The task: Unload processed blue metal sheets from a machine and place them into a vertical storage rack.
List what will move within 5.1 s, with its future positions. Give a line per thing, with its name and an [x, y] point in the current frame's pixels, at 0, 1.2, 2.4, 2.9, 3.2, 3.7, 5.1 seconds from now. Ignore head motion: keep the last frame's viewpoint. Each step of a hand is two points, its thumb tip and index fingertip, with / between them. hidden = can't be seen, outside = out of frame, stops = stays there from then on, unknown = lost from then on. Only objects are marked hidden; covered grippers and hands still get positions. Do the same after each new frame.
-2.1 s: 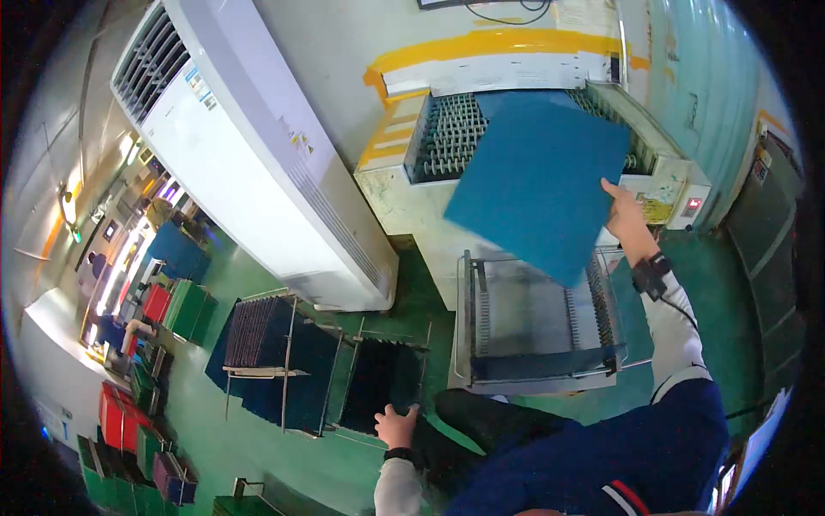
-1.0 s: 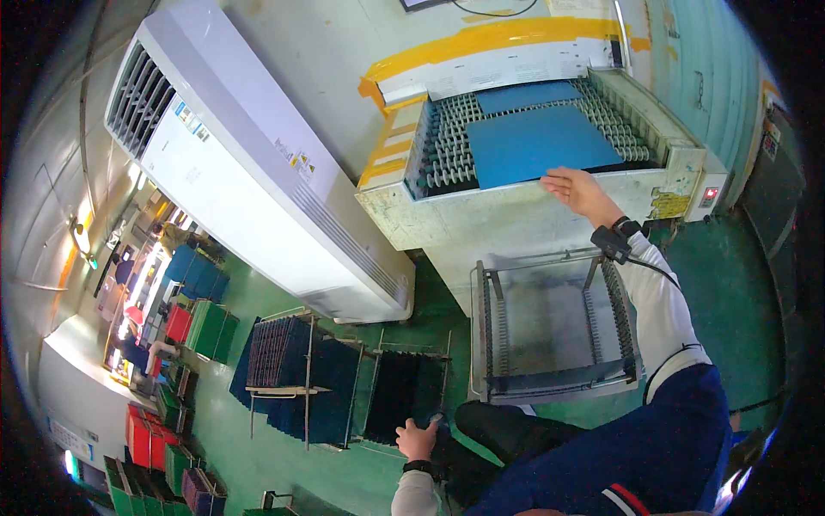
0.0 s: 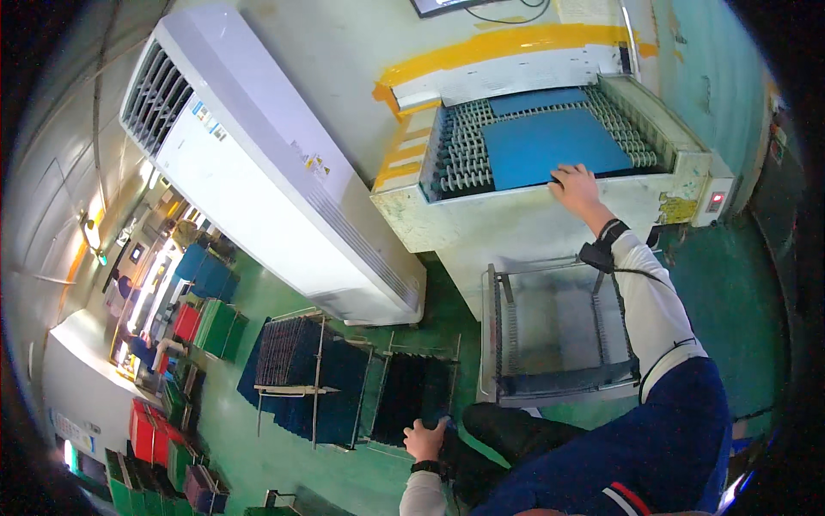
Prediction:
blue metal sheet: [567, 382] [567, 382] [559, 376] [557, 378] [555, 381] [565, 363] [574, 183]
right hand: [550, 186]/[554, 173] [565, 383]/[564, 371] [579, 371]/[581, 360] [578, 371]/[580, 360] [575, 374]/[579, 363] [600, 352]/[607, 335] [583, 212]/[580, 221]

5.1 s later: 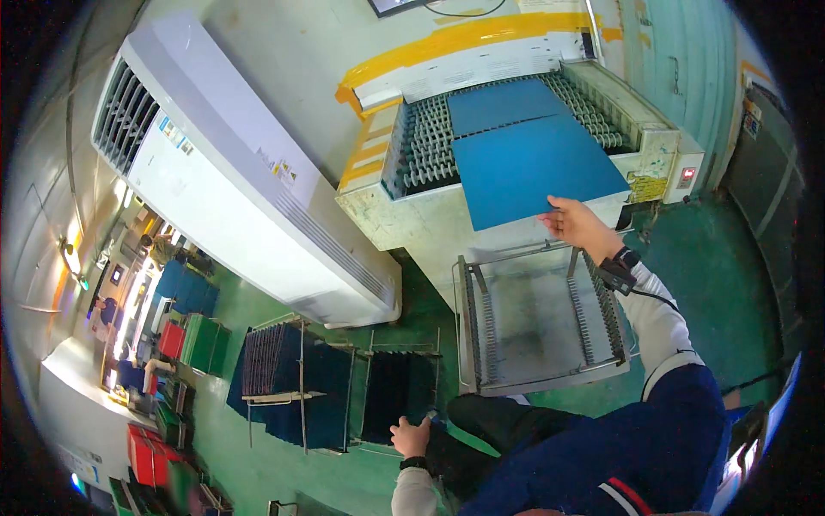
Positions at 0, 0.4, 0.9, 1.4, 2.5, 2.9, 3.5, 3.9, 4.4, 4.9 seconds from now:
blue metal sheet: [536, 169] [534, 163] [531, 159] [529, 155] [510, 172] [510, 172] [510, 172] [510, 172] [510, 172] hidden
slotted metal rack: [539, 319] [539, 319] [539, 319] [539, 319] [539, 319] [543, 316] [543, 314] [543, 311] [544, 316] [555, 308]
left hand: [428, 420]/[403, 420] [429, 420]/[402, 419] [429, 420]/[402, 419] [429, 419]/[403, 419] [426, 422]/[401, 420] [426, 420]/[402, 417] [427, 419]/[403, 417] [427, 421]/[402, 419] [425, 427]/[401, 426] [487, 349]/[462, 349]
right hand: [549, 197]/[547, 206] [544, 190]/[541, 200] [538, 183]/[536, 194] [535, 181]/[534, 189] [568, 312]/[579, 334] [576, 372]/[591, 386] [594, 367]/[599, 364] [596, 364]/[595, 359] [548, 244]/[558, 239] [559, 227]/[558, 226]

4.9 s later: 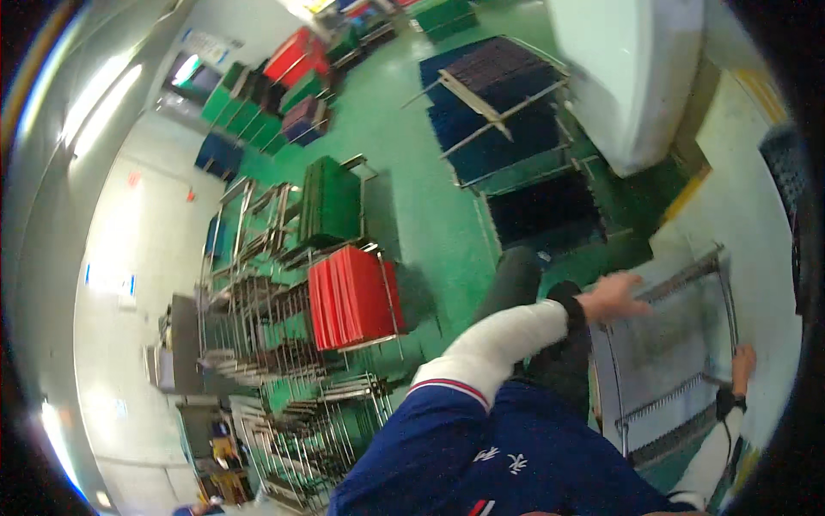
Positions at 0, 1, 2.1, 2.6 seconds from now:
slotted metal rack: [670, 359] [678, 355] [673, 256] [452, 221]
left hand: [645, 312]/[638, 279] [643, 303]/[647, 280] [575, 268]/[573, 250] [373, 251]/[381, 262]
right hand: [742, 353]/[743, 351] [732, 402]/[737, 402] [671, 261]/[667, 266] [489, 165]/[500, 182]

